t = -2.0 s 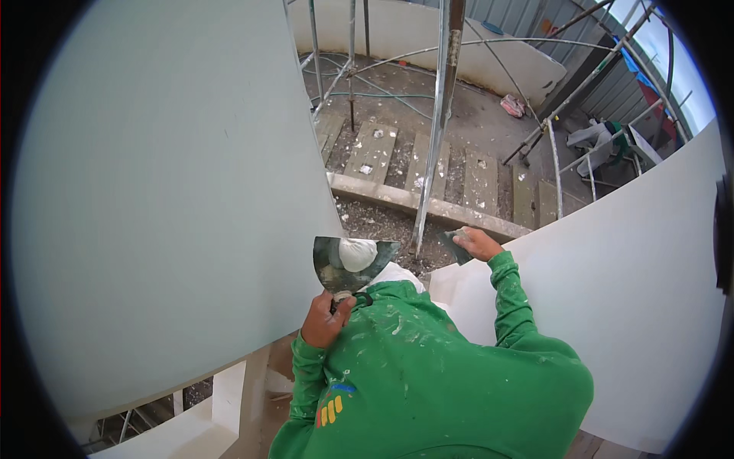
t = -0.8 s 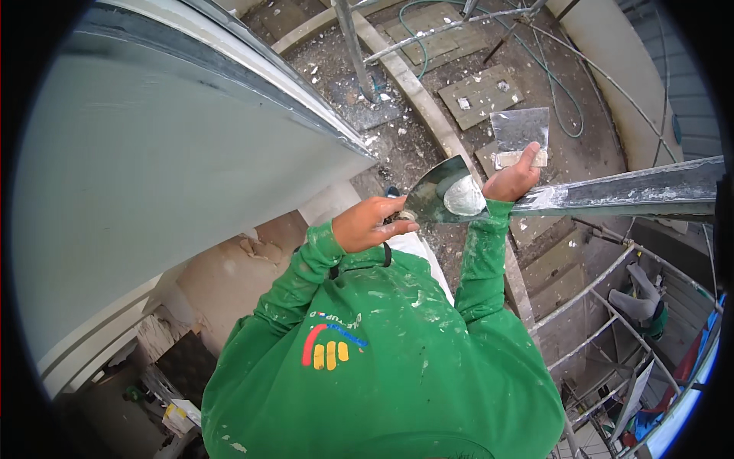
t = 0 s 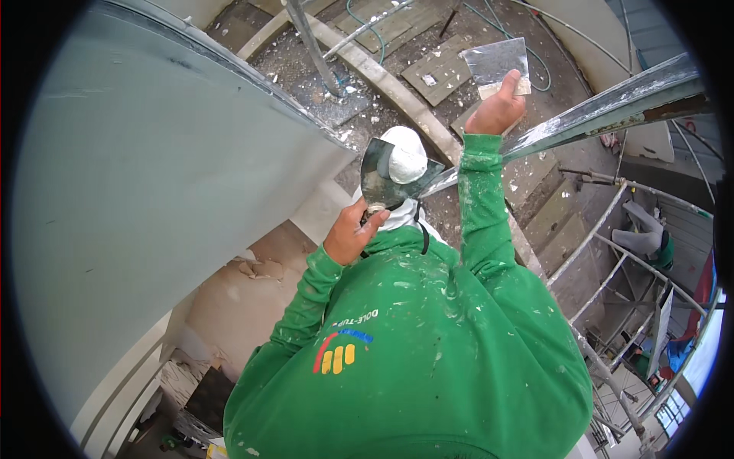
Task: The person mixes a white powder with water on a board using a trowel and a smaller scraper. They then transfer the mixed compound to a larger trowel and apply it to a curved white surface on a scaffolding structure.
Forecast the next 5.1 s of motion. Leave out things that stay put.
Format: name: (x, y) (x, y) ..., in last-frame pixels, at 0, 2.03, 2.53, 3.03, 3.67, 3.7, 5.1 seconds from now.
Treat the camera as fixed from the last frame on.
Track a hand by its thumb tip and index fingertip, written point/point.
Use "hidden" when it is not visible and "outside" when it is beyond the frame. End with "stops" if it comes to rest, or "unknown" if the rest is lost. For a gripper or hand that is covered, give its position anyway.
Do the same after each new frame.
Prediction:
wide putty knife with handle: (393, 176) (417, 84) (346, 62) (301, 54) (284, 52) (288, 54) (320, 77)
left hand: (386, 215)/(381, 212) (401, 110)/(398, 92) (366, 78)/(362, 83) (325, 57)/(325, 67) (304, 54)/(310, 63) (309, 55)/(316, 64) (339, 81)/(345, 89)

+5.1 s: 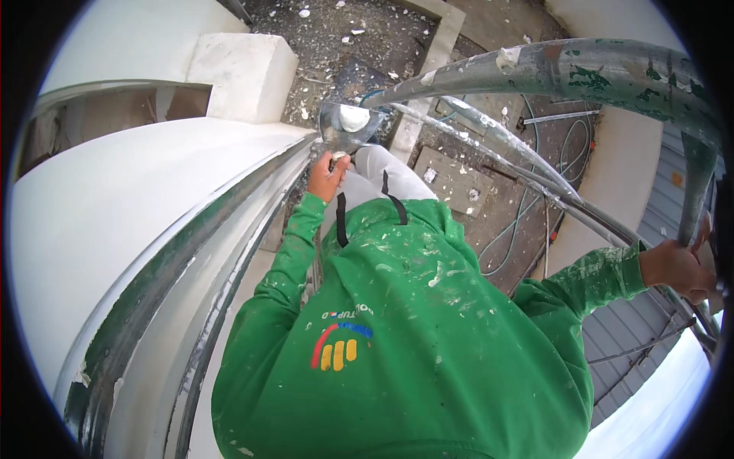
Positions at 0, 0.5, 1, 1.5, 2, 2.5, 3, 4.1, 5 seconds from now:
wide putty knife with handle: (346, 126) (343, 120) (332, 99) (324, 99) (346, 123) (345, 135) (312, 160) (326, 214) (316, 213)
left hand: (347, 157)/(344, 166) (354, 144)/(352, 148) (346, 117)/(345, 123) (338, 115)/(338, 118) (362, 151)/(355, 154) (356, 161)/(351, 161) (332, 175)/(331, 174) (337, 214)/(327, 216) (333, 212)/(319, 214)

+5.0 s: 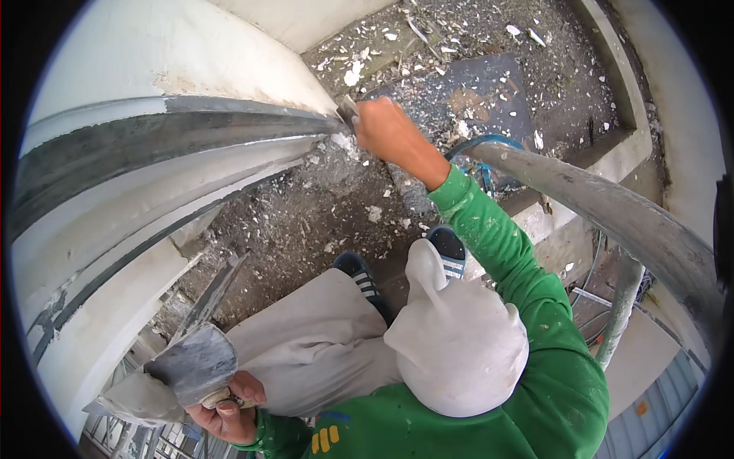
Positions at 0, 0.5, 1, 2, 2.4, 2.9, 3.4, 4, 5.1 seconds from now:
wide putty knife with handle: (183, 373) (169, 386) (173, 393) (180, 379) (179, 383) (186, 374) (167, 397) (153, 408) (186, 280)
small rectangular metal scraper: (347, 111) (342, 110) (367, 101) (366, 71) (325, 19) (284, 31) (364, 100) (331, 93) (470, 208)
left hand: (225, 411)/(195, 371) (218, 415)/(187, 374) (221, 418)/(195, 381) (224, 412)/(195, 374) (226, 413)/(194, 374) (224, 410)/(198, 374) (209, 416)/(197, 387) (204, 421)/(185, 383) (236, 342)/(253, 337)
right hand: (353, 113)/(369, 115) (356, 112)/(369, 116) (368, 113)/(375, 114) (379, 90)/(373, 80) (342, 57)/(329, 33) (304, 53)/(275, 21) (357, 98)/(350, 81) (347, 101)/(338, 87) (459, 251)/(441, 253)

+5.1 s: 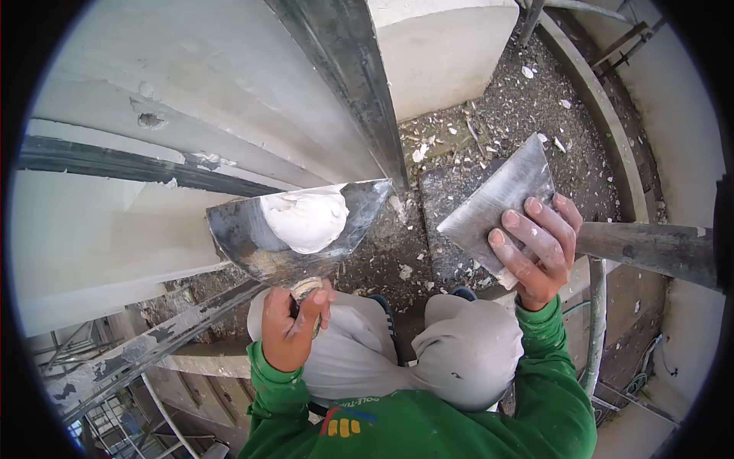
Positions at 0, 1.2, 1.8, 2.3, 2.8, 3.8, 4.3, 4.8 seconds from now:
wide putty knife with handle: (298, 229) (306, 232) (311, 232) (298, 245) (204, 280) (189, 265) (193, 257) (273, 242)
small rectangular metal scraper: (502, 209) (511, 319) (527, 256) (388, 236) (468, 187) (389, 83) (416, 100) (442, 191)
left hand: (318, 289)/(325, 297) (329, 296)/(328, 296) (329, 300)/(333, 298) (337, 316)/(340, 309) (248, 332)/(238, 313) (233, 316)/(232, 310) (236, 313)/(227, 301) (306, 307)/(299, 301)
right hand: (494, 238)/(490, 224) (525, 338)/(517, 319) (528, 272)/(532, 267) (404, 279)/(380, 269) (465, 197)/(457, 179) (401, 102)/(393, 83) (425, 120)/(415, 98) (452, 215)/(445, 195)

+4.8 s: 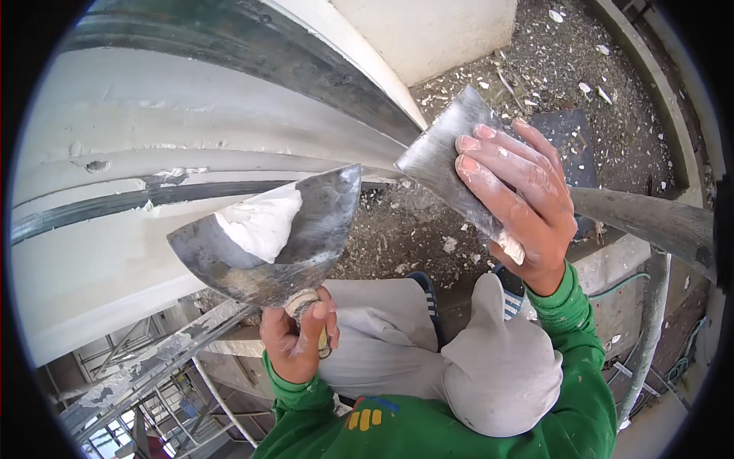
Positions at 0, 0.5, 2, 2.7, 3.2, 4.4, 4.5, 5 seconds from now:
wide putty knife with handle: (273, 239) (182, 281) (212, 256) (280, 245) (217, 268) (227, 245) (228, 244) (242, 229)
small rectangular metal scraper: (456, 161) (432, 187) (449, 117) (372, 211) (478, 103) (421, 111) (420, 110) (342, 7)
left hand: (312, 307)/(308, 299) (252, 332)/(243, 319) (259, 316)/(248, 301) (344, 306)/(342, 300) (268, 322)/(255, 311) (282, 299)/(277, 292) (281, 299)/(277, 293) (292, 285)/(288, 282)
right hand: (475, 191)/(457, 167) (456, 208)/(431, 187) (454, 140)/(440, 103) (396, 263)/(368, 253) (488, 119)/(475, 99) (413, 95)/(416, 96) (409, 94)/(413, 95) outside

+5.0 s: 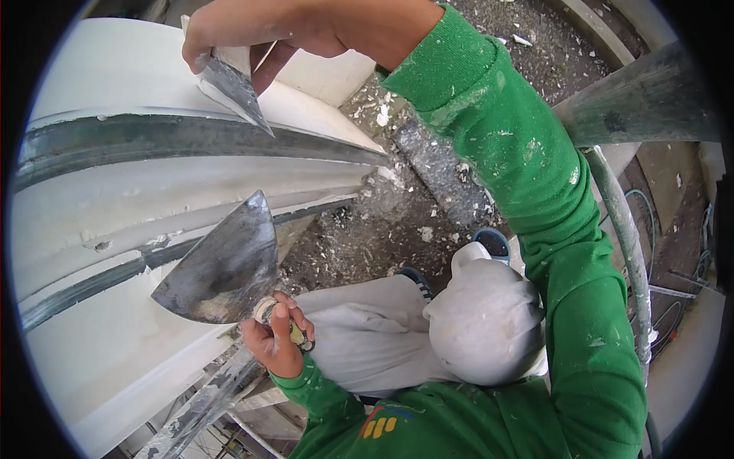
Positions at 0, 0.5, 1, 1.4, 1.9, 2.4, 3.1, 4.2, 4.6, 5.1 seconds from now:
wide putty knife with handle: (224, 270) (216, 286) (218, 284) (228, 282) (227, 337) (217, 337) (225, 325) (264, 271) (343, 252) (349, 291)
small rectangular metal scraper: (229, 83) (361, 113) (286, 106) (187, 35) (345, 183) (342, 114) (260, 97) (312, 198) (409, 241) (324, 214)
left hand: (276, 304)/(274, 303) (266, 320)/(266, 316) (270, 319)/(265, 312) (267, 333)/(267, 306) (268, 374)/(271, 351) (251, 375)/(235, 328) (258, 370)/(247, 319) (257, 346)/(259, 288) (303, 265)/(310, 255) (303, 356)/(349, 334)
right hand: (204, 64)/(221, 62) (354, 99)/(355, 100) (274, 92)/(278, 87) (174, 9)/(185, 25) (392, 192)/(342, 179) (337, 100)/(342, 101) (229, 80)/(249, 72) (374, 194)/(313, 164) (413, 179)/(382, 185) (384, 232)/(319, 227)

